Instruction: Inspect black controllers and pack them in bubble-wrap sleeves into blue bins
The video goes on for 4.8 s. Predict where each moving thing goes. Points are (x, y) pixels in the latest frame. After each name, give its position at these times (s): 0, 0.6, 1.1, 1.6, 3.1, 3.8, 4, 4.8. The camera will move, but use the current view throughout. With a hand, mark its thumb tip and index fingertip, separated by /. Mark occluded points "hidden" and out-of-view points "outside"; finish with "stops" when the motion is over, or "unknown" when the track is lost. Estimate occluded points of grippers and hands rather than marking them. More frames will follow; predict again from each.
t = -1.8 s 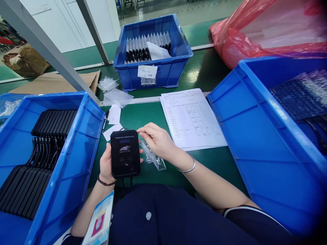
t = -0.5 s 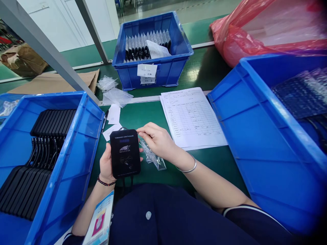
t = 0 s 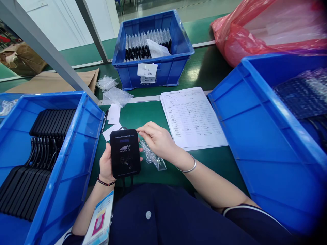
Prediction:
black controller with cables: (125, 153) (125, 153) (125, 154) (126, 155) (113, 145) (119, 155) (121, 155) (123, 127)
clear protective film: hidden hidden hidden (127, 151) (135, 169) (147, 134) (141, 143) hidden
green utility knife: hidden hidden hidden hidden (174, 166) hidden hidden (157, 149)
left hand: (109, 141)/(130, 135) (109, 142)/(130, 137) (108, 144)/(130, 139) (110, 149)/(129, 141) (92, 138)/(118, 128) (103, 144)/(127, 139) (104, 143)/(128, 138) (98, 116)/(122, 111)
right hand: (142, 132)/(136, 132) (142, 133)/(141, 133) (141, 134)/(141, 135) (136, 135)/(140, 135) (163, 157)/(163, 161) (143, 118)/(142, 121) (140, 125)/(139, 128) (136, 147)/(137, 148)

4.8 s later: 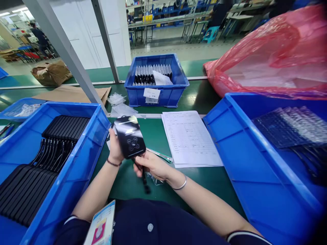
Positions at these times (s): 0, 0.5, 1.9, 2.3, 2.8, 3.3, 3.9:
black controller with cables: (129, 137) (170, 121) (146, 141) (145, 139) (143, 139) (142, 143) (142, 140)
bubble-wrap sleeve: (124, 110) (123, 112) (118, 117) (118, 116) (118, 117) (113, 116) (121, 119)
left hand: (110, 125)/(129, 123) (124, 110)/(124, 111) (121, 119)/(125, 116) (122, 121)/(125, 118) (119, 122)/(129, 120) (121, 123)/(124, 120) (130, 127)/(127, 120)
right hand: (139, 155)/(139, 157) (172, 142)/(170, 146) (157, 160)/(151, 153) (154, 158)/(153, 158) (151, 158)/(153, 162) (153, 162)/(155, 166) (153, 157)/(157, 165)

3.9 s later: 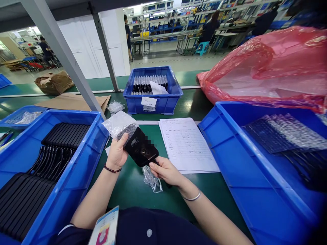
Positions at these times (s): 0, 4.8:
left hand: (128, 134)/(125, 127) outside

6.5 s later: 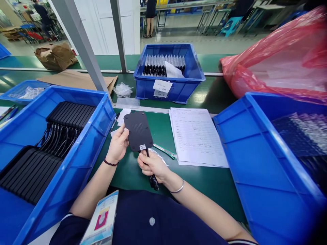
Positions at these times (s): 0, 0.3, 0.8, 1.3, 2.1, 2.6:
black controller with cables: (138, 131) (139, 132) (125, 138) (123, 147) (131, 156) (131, 156)
green utility knife: (165, 151) (165, 151) (165, 151) (155, 145) hidden hidden
left hand: (128, 129)/(129, 120) (128, 129)/(129, 121) (119, 131)/(122, 125) (110, 136)/(131, 134) (120, 141)/(140, 143) (121, 141)/(141, 143)
right hand: (139, 153)/(145, 156) (140, 154)/(146, 156) (132, 164)/(132, 148) (155, 143)/(153, 143) (151, 140)/(146, 140) (151, 141)/(145, 140)

